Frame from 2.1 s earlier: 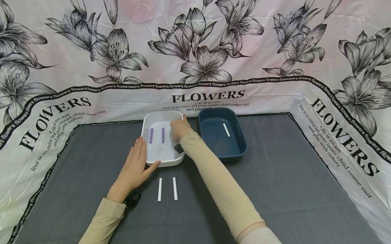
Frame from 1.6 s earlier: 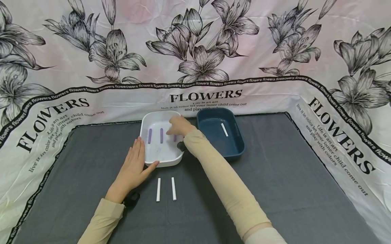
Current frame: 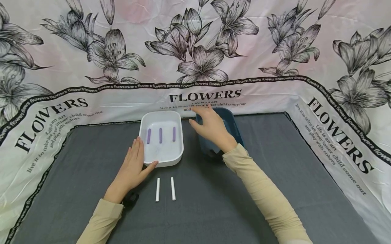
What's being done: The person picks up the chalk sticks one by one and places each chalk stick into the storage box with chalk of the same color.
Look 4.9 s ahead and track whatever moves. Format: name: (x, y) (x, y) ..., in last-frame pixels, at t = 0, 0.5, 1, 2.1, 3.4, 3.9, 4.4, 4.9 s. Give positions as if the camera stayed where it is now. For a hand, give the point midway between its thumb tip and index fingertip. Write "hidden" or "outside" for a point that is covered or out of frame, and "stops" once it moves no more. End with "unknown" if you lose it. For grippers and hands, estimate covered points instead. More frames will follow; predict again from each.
right hand: (194, 114) (215, 114) (234, 124) (237, 146) unknown

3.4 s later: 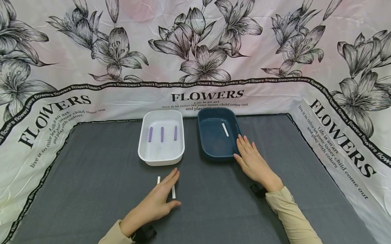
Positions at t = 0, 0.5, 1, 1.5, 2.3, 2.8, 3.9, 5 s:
white chalk stick: (173, 190) (174, 190) (174, 189) (177, 187) (182, 180) (185, 172) (196, 149) (210, 134)
left hand: (183, 186) (180, 186) (180, 185) (182, 182) (187, 175) (191, 168) (201, 145) (215, 128)

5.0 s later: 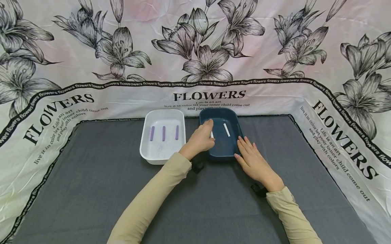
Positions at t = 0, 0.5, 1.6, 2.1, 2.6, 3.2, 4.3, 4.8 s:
white chalk stick: (212, 134) (216, 132) (219, 124) (220, 125) (220, 128) hidden hidden (221, 134)
left hand: (216, 128) (219, 127) (221, 119) (222, 120) (224, 124) (224, 131) stops

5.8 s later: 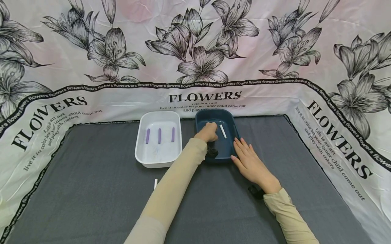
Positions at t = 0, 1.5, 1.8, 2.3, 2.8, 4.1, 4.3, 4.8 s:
left hand: (220, 133) (222, 128) (223, 125) (224, 124) (219, 132) (183, 172) (179, 178) (163, 186)

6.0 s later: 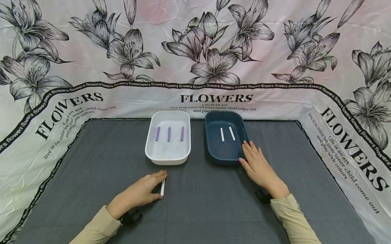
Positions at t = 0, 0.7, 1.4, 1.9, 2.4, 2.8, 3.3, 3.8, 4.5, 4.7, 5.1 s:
white chalk stick: (162, 187) (165, 184) (174, 181) (182, 177) (190, 173) (196, 166) (204, 157) (210, 145) (211, 138) (212, 136) (213, 134)
left hand: (169, 183) (171, 181) (179, 178) (187, 175) (195, 170) (202, 164) (209, 155) (215, 144) (217, 135) (217, 132) (217, 131)

